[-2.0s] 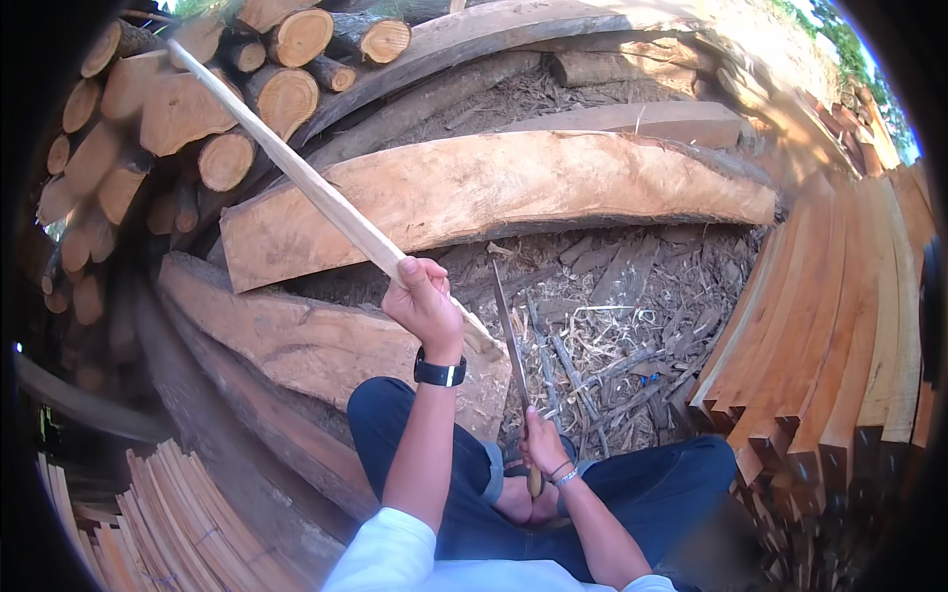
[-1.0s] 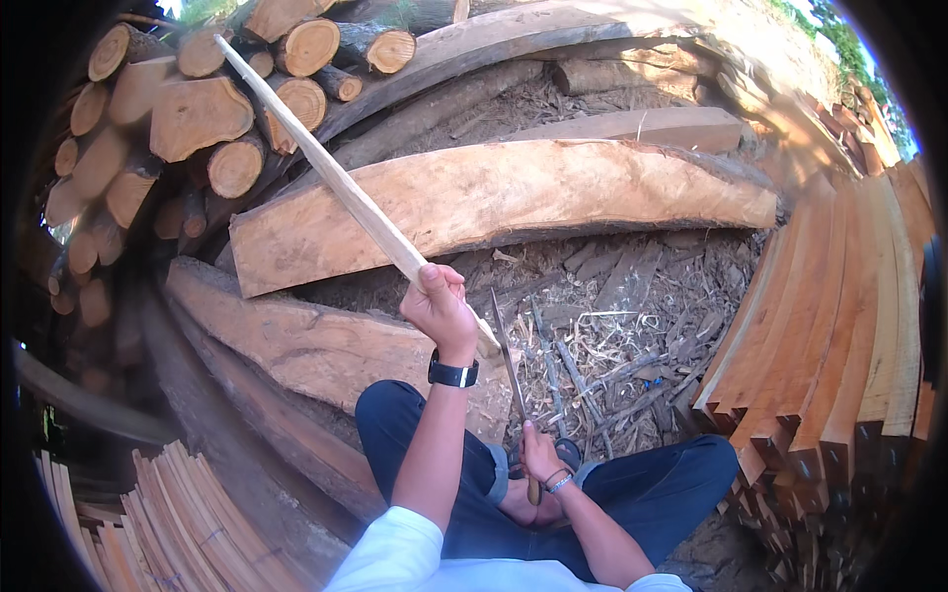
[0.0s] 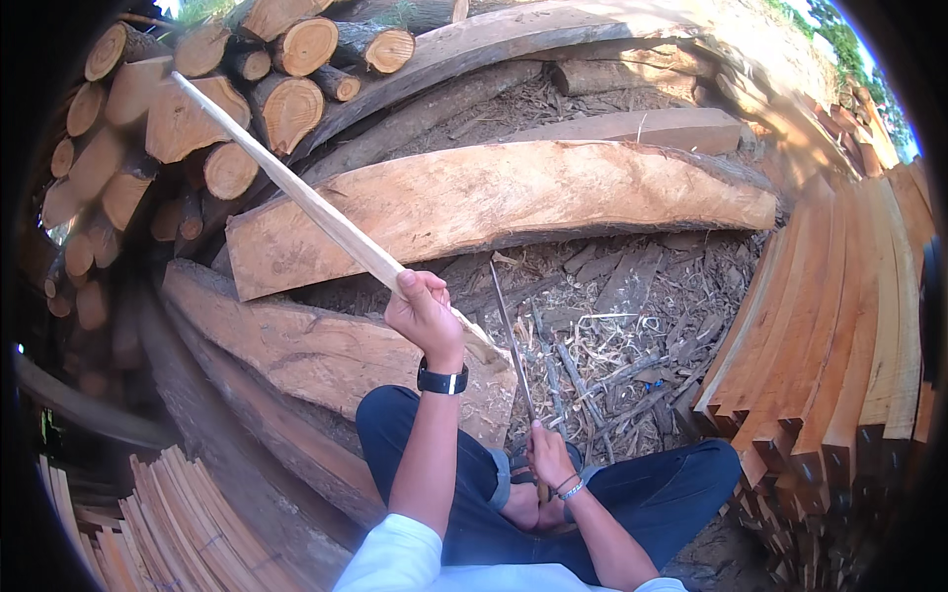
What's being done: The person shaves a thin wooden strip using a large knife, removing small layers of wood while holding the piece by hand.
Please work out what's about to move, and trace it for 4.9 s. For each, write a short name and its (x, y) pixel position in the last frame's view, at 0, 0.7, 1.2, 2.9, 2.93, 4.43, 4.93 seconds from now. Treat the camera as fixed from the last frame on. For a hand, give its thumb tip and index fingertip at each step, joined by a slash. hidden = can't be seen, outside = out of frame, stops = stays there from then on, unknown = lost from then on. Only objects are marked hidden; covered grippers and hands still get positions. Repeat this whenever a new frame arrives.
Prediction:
long pale wooden strip: (354, 241) (363, 241) (359, 239) (393, 217) (396, 217) (399, 205) (384, 203)
large knife with wooden handle: (521, 377) (523, 392) (531, 369) (537, 350) (538, 350) (539, 376) (529, 373)
left hand: (397, 272)/(439, 288) (408, 281)/(449, 293) (403, 278)/(444, 291) (421, 254)/(458, 275) (422, 253)/(460, 274) (427, 236)/(465, 263) (417, 237)/(452, 263)
right hand: (538, 421)/(533, 451) (539, 422)/(534, 453) (544, 416)/(535, 447) (557, 397)/(543, 433) (554, 399)/(541, 435) (556, 405)/(538, 437) (546, 411)/(534, 444)

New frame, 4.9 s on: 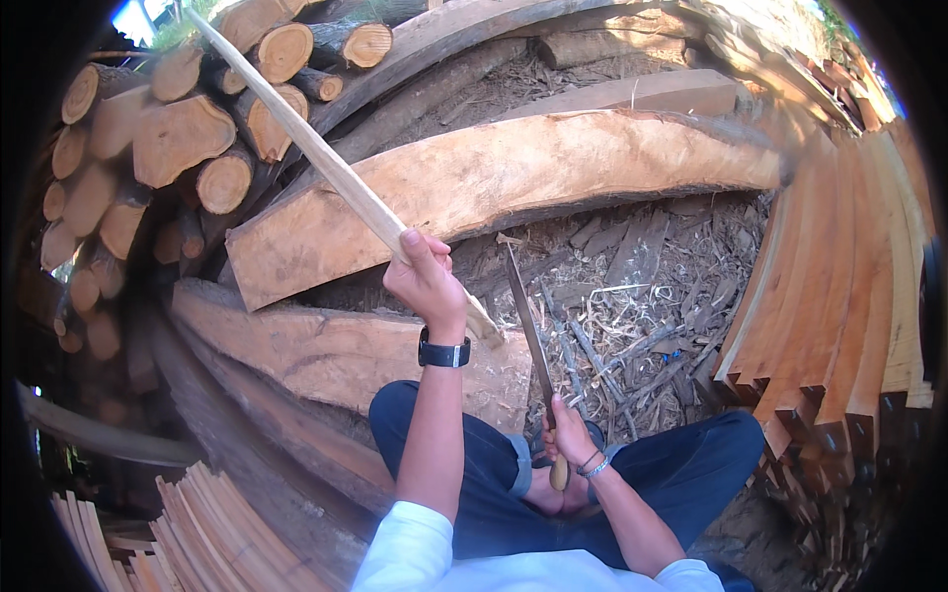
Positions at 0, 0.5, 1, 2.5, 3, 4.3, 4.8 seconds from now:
long pale wooden strip: (364, 201) (345, 212) (336, 222) (321, 244) (302, 259) (316, 255) (317, 245)
large knife with wooden handle: (538, 357) (524, 387) (521, 363) (524, 393) (530, 384) (532, 355) (518, 354)
left hand: (401, 231)/(442, 254) (384, 242)/(430, 261) (382, 254)/(429, 268) (354, 261)/(403, 274) (320, 268)/(370, 281) (333, 263)/(382, 274) (351, 259)/(402, 270)
right hand: (559, 393)/(550, 428) (541, 410)/(536, 443) (542, 405)/(541, 437) (539, 415)/(547, 440) (548, 407)/(548, 440) (549, 395)/(544, 430) (538, 396)/(535, 429)

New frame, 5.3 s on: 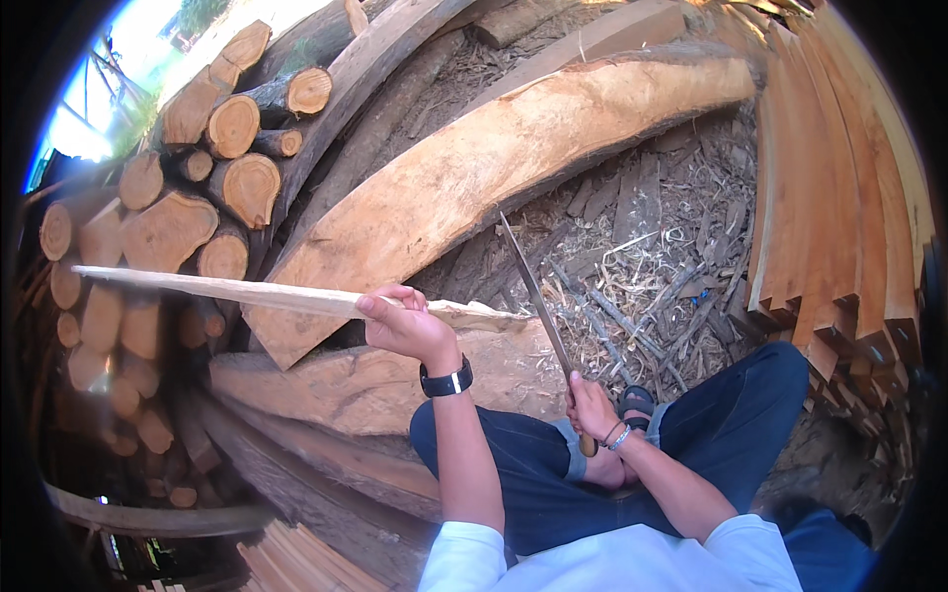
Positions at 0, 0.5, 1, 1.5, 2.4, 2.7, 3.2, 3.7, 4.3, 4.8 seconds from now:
long pale wooden strip: (314, 300) (310, 312) (308, 310) (312, 308) (317, 290) (315, 283) (332, 271) (333, 268) (303, 305) (312, 295)
large knife with wooden handle: (551, 333) (549, 353) (546, 363) (543, 346) (553, 336) (549, 344) (559, 338) (557, 372) (553, 340) (550, 367)
left hand: (349, 305)/(407, 300) (339, 315)/(395, 308) (346, 314)/(400, 305) (353, 311)/(408, 301) (364, 301)/(415, 292) (361, 298)/(411, 292) (374, 291)/(421, 285) (376, 292)/(424, 286) (351, 315)/(402, 304) (353, 312)/(405, 301)

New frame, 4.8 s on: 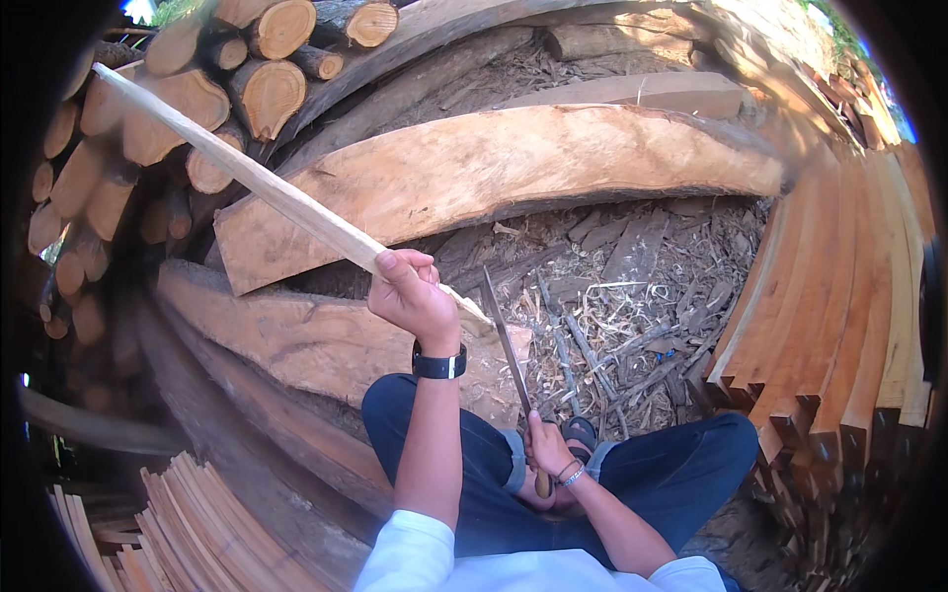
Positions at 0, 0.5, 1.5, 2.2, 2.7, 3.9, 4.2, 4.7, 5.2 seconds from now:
long pale wooden strip: (323, 223) (309, 249) (335, 228) (348, 234) (341, 248) (319, 236) (306, 250) (303, 252) (296, 253)
large knife with wooden handle: (517, 376) (516, 385) (522, 369) (519, 384) (516, 371) (512, 357) (511, 359) (512, 362) (506, 383)
left hand: (367, 258)/(420, 266) (353, 269)/(407, 277) (343, 229)/(385, 231) (330, 187)/(358, 252) (294, 233)/(357, 261) (305, 248)/(372, 270) (296, 260)/(364, 278) (304, 265)/(373, 283) (298, 278)/(366, 290)

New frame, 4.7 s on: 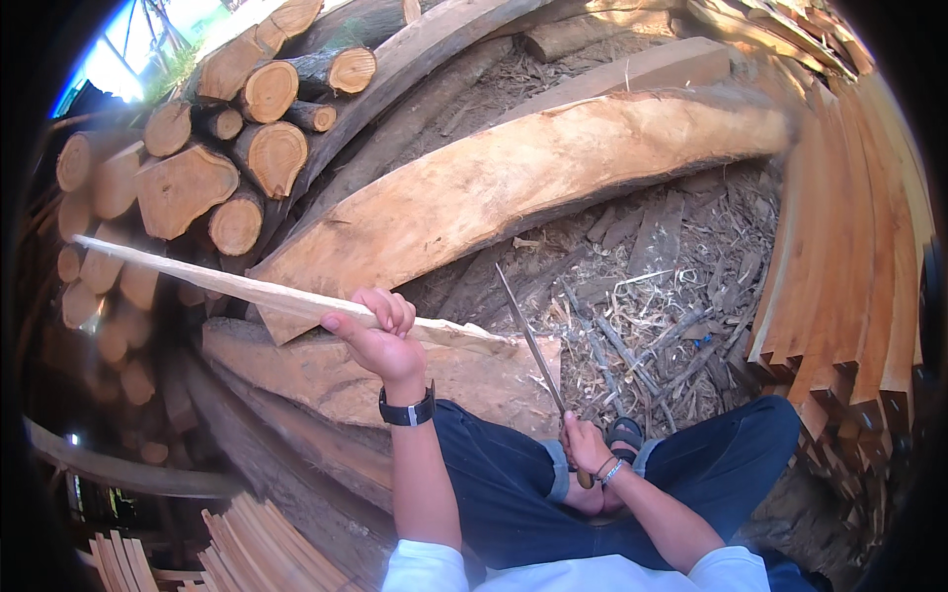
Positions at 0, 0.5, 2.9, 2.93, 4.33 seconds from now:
long pale wooden strip: (314, 306) (309, 308) (466, 272) (462, 273) (333, 287)
large knife with wooden handle: (545, 373) (542, 394) (729, 335) (736, 335) (546, 372)
left hand: (315, 318)/(382, 324) (312, 329)/(377, 330) (367, 213)/(429, 240) (371, 221)/(433, 241) (350, 251)/(363, 298)
right hand: (567, 416)/(568, 450) (564, 417)/(567, 452) (754, 352)/(715, 398) (763, 355)/(721, 401) (573, 401)/(578, 438)

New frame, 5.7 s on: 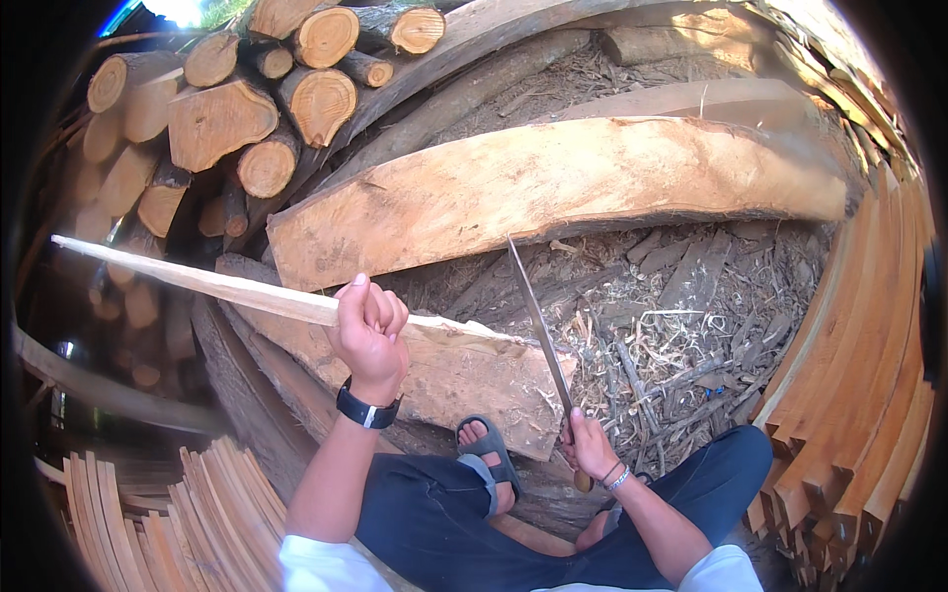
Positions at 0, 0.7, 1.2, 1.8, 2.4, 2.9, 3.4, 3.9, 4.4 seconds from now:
long pale wooden strip: (323, 311) (337, 312) (332, 309) (335, 302) (346, 273) (355, 265) (364, 260) (359, 260) (359, 266)
large knife with wooden handle: (554, 367) (547, 386) (556, 367) (557, 383) (548, 371) (551, 392) (549, 377) (552, 394) (553, 400)
left hand: (352, 274)/(363, 327) (383, 279)/(388, 326) (378, 279)/(383, 327) (392, 275)/(394, 326) (402, 258)/(399, 309) (408, 251)/(404, 303) stops

